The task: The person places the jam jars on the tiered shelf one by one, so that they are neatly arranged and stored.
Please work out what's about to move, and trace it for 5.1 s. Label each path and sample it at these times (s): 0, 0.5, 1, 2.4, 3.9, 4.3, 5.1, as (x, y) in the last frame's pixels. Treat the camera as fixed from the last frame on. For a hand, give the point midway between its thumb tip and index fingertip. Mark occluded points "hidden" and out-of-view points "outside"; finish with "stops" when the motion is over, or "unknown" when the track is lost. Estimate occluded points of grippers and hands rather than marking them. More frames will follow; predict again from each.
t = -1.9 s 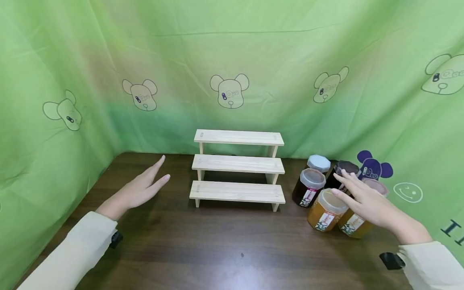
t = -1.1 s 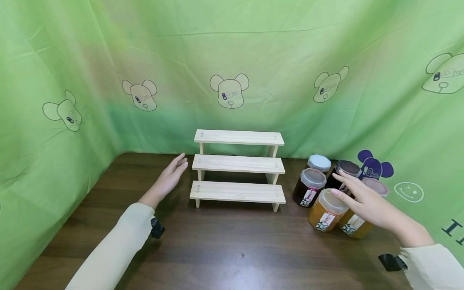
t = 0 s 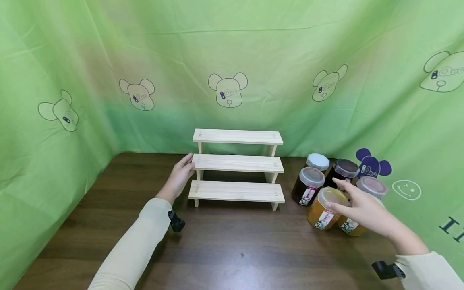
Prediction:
orange jam jar with yellowish lid: (326, 209) (326, 209) (325, 209) (324, 209) (305, 179) (284, 165) (241, 140)
right hand: (343, 190) (342, 197) (343, 201) (329, 212) (312, 181) (290, 168) (248, 144)

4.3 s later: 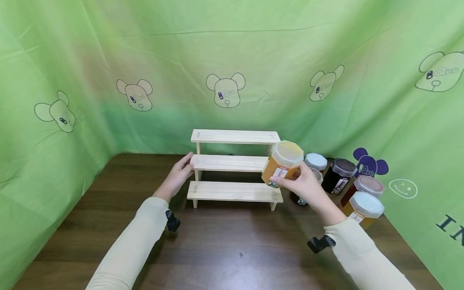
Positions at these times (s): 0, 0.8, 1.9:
orange jam jar with yellowish lid: (282, 164) (239, 140) (222, 120)
right hand: (288, 168) (246, 144) (231, 124)

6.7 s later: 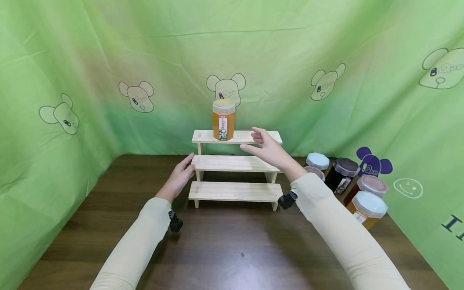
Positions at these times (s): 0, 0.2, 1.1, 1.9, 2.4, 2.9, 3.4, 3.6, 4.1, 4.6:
right hand: (259, 136) (266, 137) (322, 160) (373, 188) (383, 195) unknown

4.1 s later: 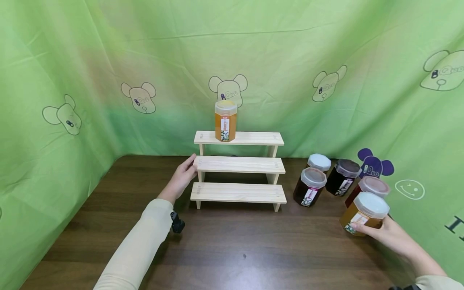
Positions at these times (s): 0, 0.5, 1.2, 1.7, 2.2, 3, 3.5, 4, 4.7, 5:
orange jam jar with pale blue lid: (365, 214) (365, 210) (362, 191) (343, 173) (318, 158) (281, 137) (265, 128) (256, 124) stops
right hand: (371, 217) (373, 213) (368, 194) (346, 176) (325, 161) (289, 141) (272, 132) (264, 128) stops

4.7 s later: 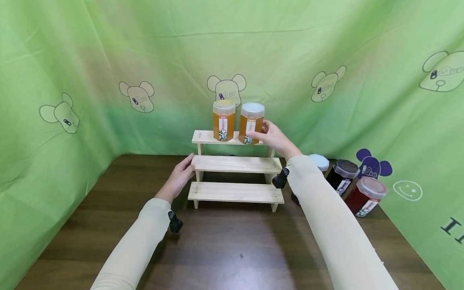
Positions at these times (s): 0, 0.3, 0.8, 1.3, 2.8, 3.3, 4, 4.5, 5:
dark jam jar with pink label: (297, 197) (297, 197) (297, 197) (297, 197) (297, 197) (297, 197) (297, 197) (297, 197) (310, 191)
right hand: (264, 127) (264, 127) (266, 126) (265, 125) (282, 138) (304, 150) (328, 164) (328, 178) (322, 189)

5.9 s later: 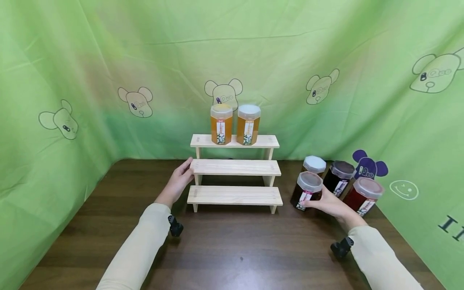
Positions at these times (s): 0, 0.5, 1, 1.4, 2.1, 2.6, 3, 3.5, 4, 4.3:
dark jam jar with pink label: (307, 191) (305, 191) (307, 180) (306, 172) (279, 165) (255, 162) (235, 158) (223, 154) stops
right hand: (318, 189) (316, 187) (318, 178) (315, 170) (288, 164) (265, 162) (245, 160) (233, 154) stops

